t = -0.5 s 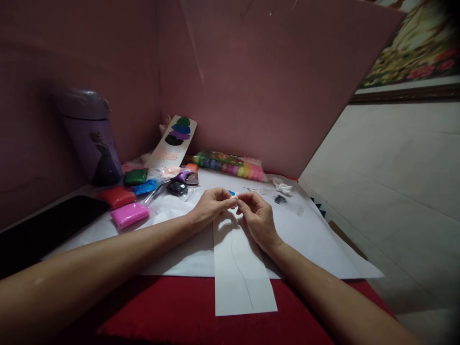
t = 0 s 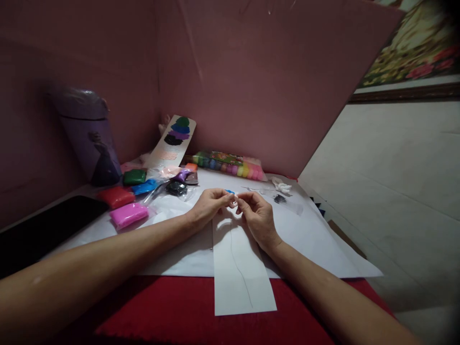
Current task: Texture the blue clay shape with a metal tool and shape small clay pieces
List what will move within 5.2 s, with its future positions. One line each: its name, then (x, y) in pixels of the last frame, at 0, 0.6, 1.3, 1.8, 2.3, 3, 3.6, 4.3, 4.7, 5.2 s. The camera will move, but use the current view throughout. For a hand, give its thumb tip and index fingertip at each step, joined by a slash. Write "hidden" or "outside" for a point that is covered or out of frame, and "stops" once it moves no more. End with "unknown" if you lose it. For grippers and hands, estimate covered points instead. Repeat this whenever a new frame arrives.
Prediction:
left hand: (239, 194)/(235, 204) (240, 204)/(235, 203) (239, 201)/(236, 202) (237, 196)/(232, 199) (238, 198)/(233, 200) (239, 199)/(236, 203) (238, 194)/(234, 202) (240, 202)/(234, 202) (238, 200)/(236, 200) (235, 193)/(235, 200)

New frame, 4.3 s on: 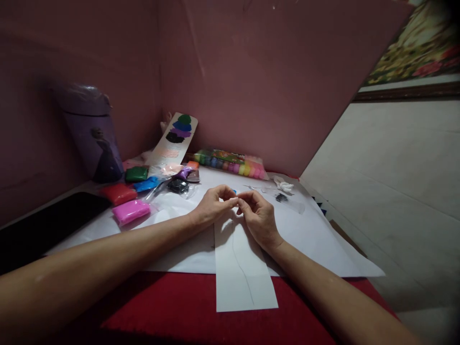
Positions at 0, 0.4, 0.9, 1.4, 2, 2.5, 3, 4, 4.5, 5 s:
left hand: (242, 200)/(236, 200) (241, 198)/(238, 198) (237, 191)/(237, 198) (241, 199)/(237, 197) (242, 197)/(234, 197) (240, 198)/(236, 199) (240, 196)/(236, 193) stops
right hand: (238, 199)/(238, 200) (239, 198)/(238, 199) (238, 198)/(238, 199) (238, 199)/(238, 198) (237, 199)/(239, 196) (241, 196)/(238, 195) (238, 197)/(239, 196) (240, 198)/(241, 195) (253, 193)/(249, 188) (251, 194)/(248, 189)

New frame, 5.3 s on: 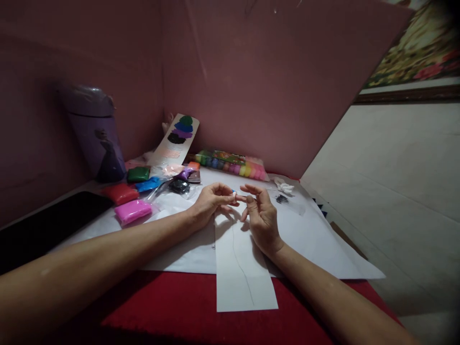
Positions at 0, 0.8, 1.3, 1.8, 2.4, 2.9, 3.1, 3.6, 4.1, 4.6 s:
small pale peach clay piece: (236, 196) (237, 197) (239, 200) (241, 199) (240, 199) (241, 202) (244, 203) (247, 204) (246, 206) (244, 207)
left hand: (240, 198)/(234, 194) (245, 202)/(243, 193) (243, 197)/(240, 196) (246, 206)/(240, 195) (246, 202)/(242, 198) (245, 201)/(244, 196) (247, 207)/(245, 201) (247, 208)/(244, 193) (248, 213)/(247, 205) (246, 209)/(243, 203)
right hand: (248, 196)/(245, 189) (243, 200)/(239, 183) (250, 200)/(242, 180) (261, 192)/(252, 175) (257, 195)/(247, 176) (257, 195)/(248, 174) (258, 195)/(248, 174) (274, 181)/(251, 170) (268, 180)/(241, 176) (266, 182)/(242, 172)

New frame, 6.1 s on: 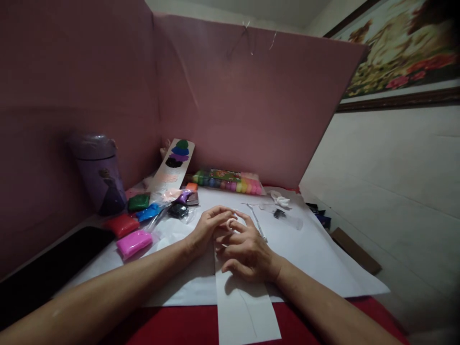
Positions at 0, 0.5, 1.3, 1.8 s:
small pale peach clay piece: (231, 223) (229, 222) (227, 214) (229, 215)
right hand: (220, 268)/(222, 261) (221, 264)/(222, 255) (257, 208)/(245, 214) (255, 207)/(243, 215)

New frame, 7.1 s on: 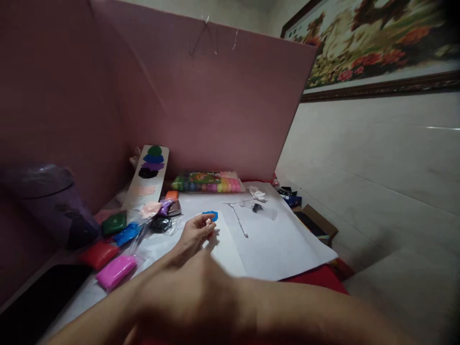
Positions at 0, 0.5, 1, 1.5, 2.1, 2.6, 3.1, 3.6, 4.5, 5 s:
small pale peach clay piece: (209, 222) (212, 225) (218, 225) (215, 225) (219, 225) (219, 226) (218, 226) (218, 224) (217, 226) (218, 228)
left hand: (218, 226)/(215, 217) (211, 216)/(216, 220) (219, 222)/(219, 229) (218, 223)/(218, 224) (222, 229)/(219, 227) (222, 228)/(218, 226) (221, 226)/(218, 228) (216, 223)/(215, 223) (218, 226)/(216, 227) (219, 226)/(216, 229)
right hand: (219, 217)/(224, 230) (218, 226)/(218, 226) (221, 228)/(217, 227) (220, 229)/(217, 228) (224, 227)/(219, 224) (222, 228)/(216, 225) (221, 229)/(219, 231) (224, 223)/(222, 223) (217, 235)/(216, 225) (220, 233)/(218, 230)

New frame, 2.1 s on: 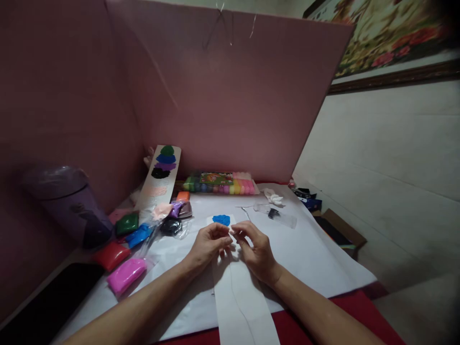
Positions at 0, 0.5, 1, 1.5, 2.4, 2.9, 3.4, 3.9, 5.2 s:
left hand: (235, 238)/(231, 234) (235, 237)/(230, 233) (233, 234)/(230, 235) (228, 230)/(227, 229) (231, 235)/(228, 234) (232, 234)/(228, 236) (232, 235)/(228, 236) (228, 230)/(225, 229) (233, 234)/(230, 237)
right hand: (238, 235)/(231, 232) (235, 237)/(229, 233) (234, 237)/(231, 239) (237, 230)/(235, 230) (229, 244)/(228, 233) (232, 241)/(230, 238) (233, 237)/(233, 240) (237, 228)/(238, 232) (233, 238)/(232, 239)

